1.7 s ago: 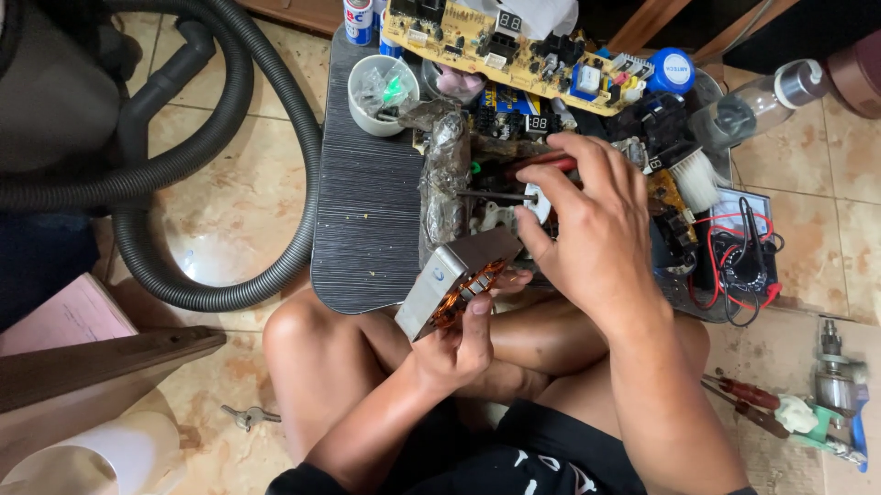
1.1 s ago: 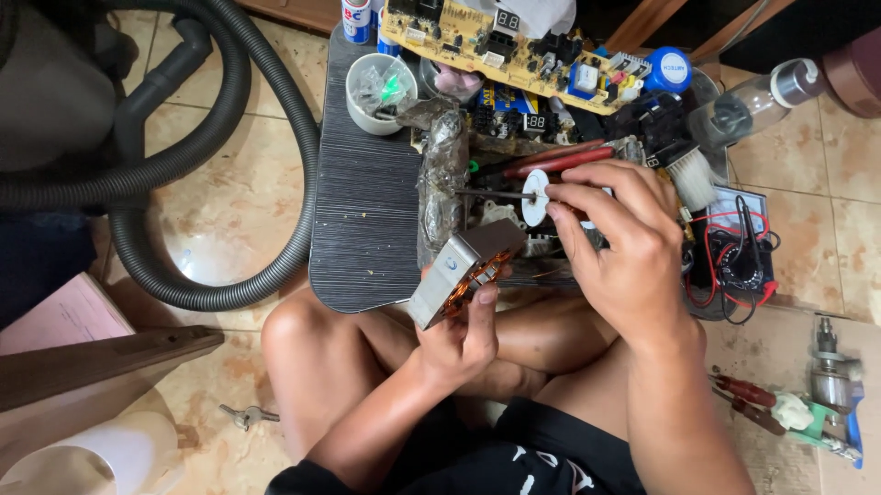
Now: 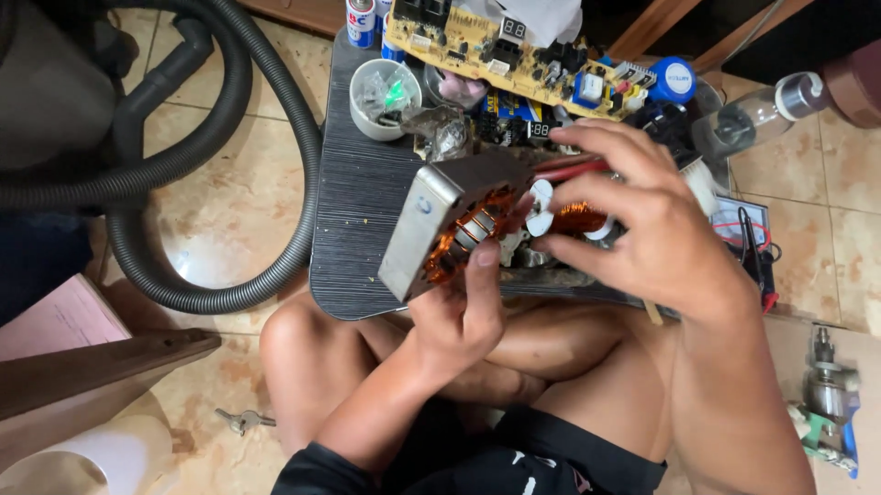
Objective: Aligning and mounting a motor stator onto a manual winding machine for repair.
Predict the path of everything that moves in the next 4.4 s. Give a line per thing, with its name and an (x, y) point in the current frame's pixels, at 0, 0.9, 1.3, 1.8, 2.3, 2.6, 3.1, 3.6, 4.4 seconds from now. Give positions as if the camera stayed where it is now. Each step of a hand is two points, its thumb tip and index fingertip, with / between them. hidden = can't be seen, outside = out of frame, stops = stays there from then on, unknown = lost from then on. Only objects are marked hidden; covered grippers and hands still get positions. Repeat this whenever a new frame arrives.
square metal motor stator with copper windings: (456, 226) (448, 195) (408, 187) (419, 192) (415, 188) (422, 187) (430, 193) (450, 221) (501, 270)
left hand: (490, 247)/(487, 194) (468, 220)/(455, 181) (435, 214)/(428, 192) (448, 218)/(450, 196) (442, 214)/(443, 194) (444, 218)/(447, 196) (453, 222)/(454, 198) (470, 244)/(462, 210) (513, 291)/(502, 259)
right hand: (551, 247)/(558, 205) (536, 227)/(521, 193) (535, 231)/(521, 189) (533, 232)/(517, 197) (539, 221)/(542, 214) (533, 236)/(552, 225) (568, 228)/(582, 222) (548, 244)/(551, 177) (547, 214)/(551, 182)

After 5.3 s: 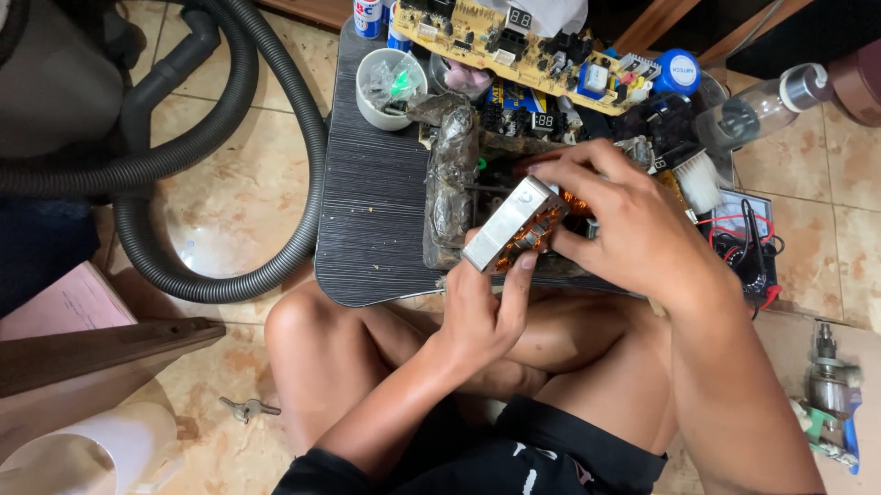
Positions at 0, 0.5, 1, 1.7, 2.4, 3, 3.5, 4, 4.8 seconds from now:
square metal motor stator with copper windings: (516, 226) (520, 223) (504, 257) (576, 301) (483, 258) (472, 253) (531, 193) (535, 185) (540, 177)
left hand: (527, 260)/(523, 231) (526, 260)/(516, 226) (517, 284)/(517, 257) (526, 308)/(544, 258) (492, 279)/(491, 251) (482, 272)/(479, 248) (518, 235)/(496, 185) (520, 235)/(499, 182) (514, 236)/(500, 173)
right hand: (557, 231)/(536, 175) (563, 236)/(540, 173) (548, 221)/(552, 168) (556, 224)/(559, 173) (550, 238)/(545, 141) (515, 233)/(522, 200) (572, 183)/(558, 172) (559, 180)/(571, 196) (559, 228)/(545, 192)

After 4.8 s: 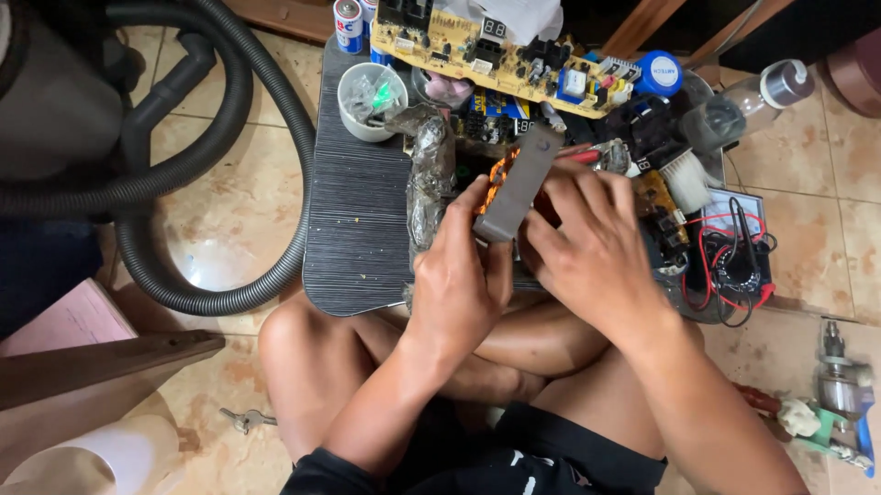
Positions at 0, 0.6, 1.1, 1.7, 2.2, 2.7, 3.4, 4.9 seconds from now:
square metal motor stator with copper windings: (515, 184) (531, 148) (499, 205) (499, 222) (500, 214) (496, 207) (494, 216) (490, 227)
left hand: (494, 243)/(474, 182) (504, 215)/(486, 157) (508, 234)/(473, 197) (504, 246)/(474, 211) (506, 240)/(475, 207) (508, 244)/(485, 211) (511, 256)/(493, 226) (506, 263)/(492, 237)
right hand: (540, 233)/(523, 198) (554, 232)/(566, 228) (557, 232)/(548, 174) (553, 232)/(544, 180) (550, 231)/(535, 178) (546, 233)/(535, 174) (555, 230)/(527, 170) (543, 231)/(538, 173)

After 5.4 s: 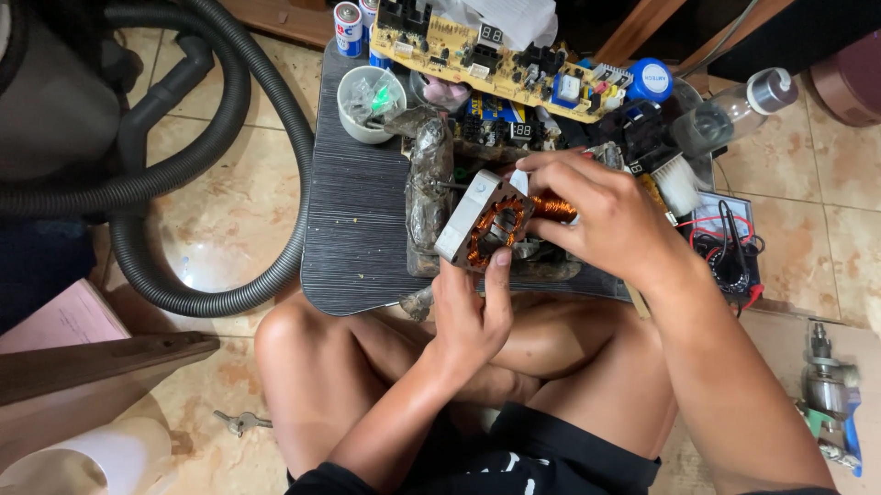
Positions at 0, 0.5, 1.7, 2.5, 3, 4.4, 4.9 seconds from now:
square metal motor stator with copper windings: (485, 223) (552, 271) (495, 242) (496, 247) (456, 246) (525, 288) (543, 295)
left hand: (501, 256)/(485, 227) (513, 300)/(519, 246) (495, 287)/(501, 242) (493, 291)/(491, 241) (465, 285)/(453, 242) (512, 307)/(494, 269) (539, 316)/(497, 272)
right hand: (535, 224)/(544, 196) (603, 225)/(608, 214) (519, 295)/(537, 281) (530, 299)/(518, 289) (499, 323)/(503, 320) (542, 303)/(559, 303) (548, 310)/(632, 282)

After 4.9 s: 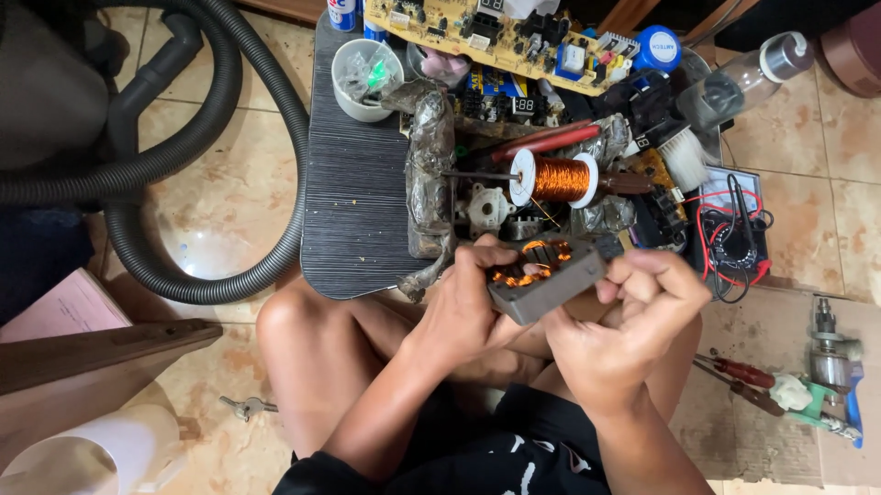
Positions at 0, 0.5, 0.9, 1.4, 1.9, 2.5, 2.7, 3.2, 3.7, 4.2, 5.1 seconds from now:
square metal motor stator with copper windings: (545, 278) (567, 297) (562, 305) (563, 295) (554, 285) (567, 284) (560, 281) (518, 278) (513, 268) (520, 269) (556, 289)
left hand: (541, 299)/(497, 255) (550, 317)/(526, 262) (534, 316)/(550, 273) (528, 290)/(552, 258) (524, 287)/(550, 269) (532, 286)/(551, 257) (520, 280)/(548, 256) (501, 269)/(547, 253) (494, 254)/(544, 250) (489, 255)/(529, 234) (520, 295)/(544, 289)
right hand: (550, 294)/(638, 263) (555, 266)/(599, 252) (552, 283)/(586, 264) (558, 286)/(648, 294) (552, 276)/(626, 269) (552, 271)/(645, 265) (562, 271)/(655, 256) (545, 269)/(580, 270) (537, 286)/(569, 317) (537, 272)/(584, 307) (577, 257)/(598, 296)

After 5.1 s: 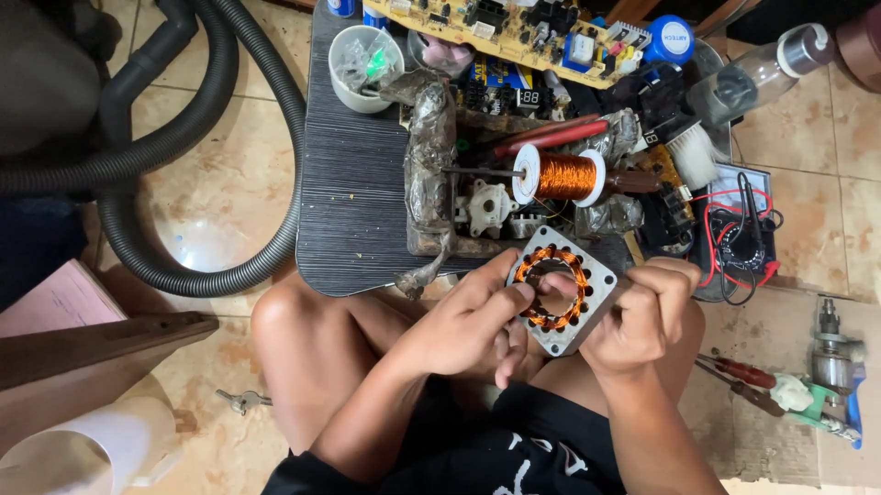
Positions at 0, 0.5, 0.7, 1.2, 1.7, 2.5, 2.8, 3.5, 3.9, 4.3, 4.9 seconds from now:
square metal motor stator with copper windings: (560, 290) (549, 295) (545, 287) (501, 277) (533, 288) (556, 301) (550, 288) (544, 254) (522, 226) (523, 237) (534, 245)
left hand: (523, 296)/(548, 290) (518, 304)/(544, 292) (509, 289)/(544, 268) (480, 269)/(519, 272) (501, 298)/(543, 258) (531, 313)/(550, 289) (508, 287)/(535, 259) (528, 296)/(541, 250) (507, 274)/(518, 231) (496, 272)/(507, 230) (516, 284)/(518, 237)
right hand: (584, 258)/(604, 298) (586, 269)/(628, 303) (567, 292)/(621, 308) (539, 292)/(608, 333) (579, 266)/(601, 306) (593, 260)/(594, 276) (602, 278)/(592, 265) (555, 288)/(581, 256) (564, 279)/(598, 255) (553, 306)/(551, 297) (556, 292)/(568, 282)

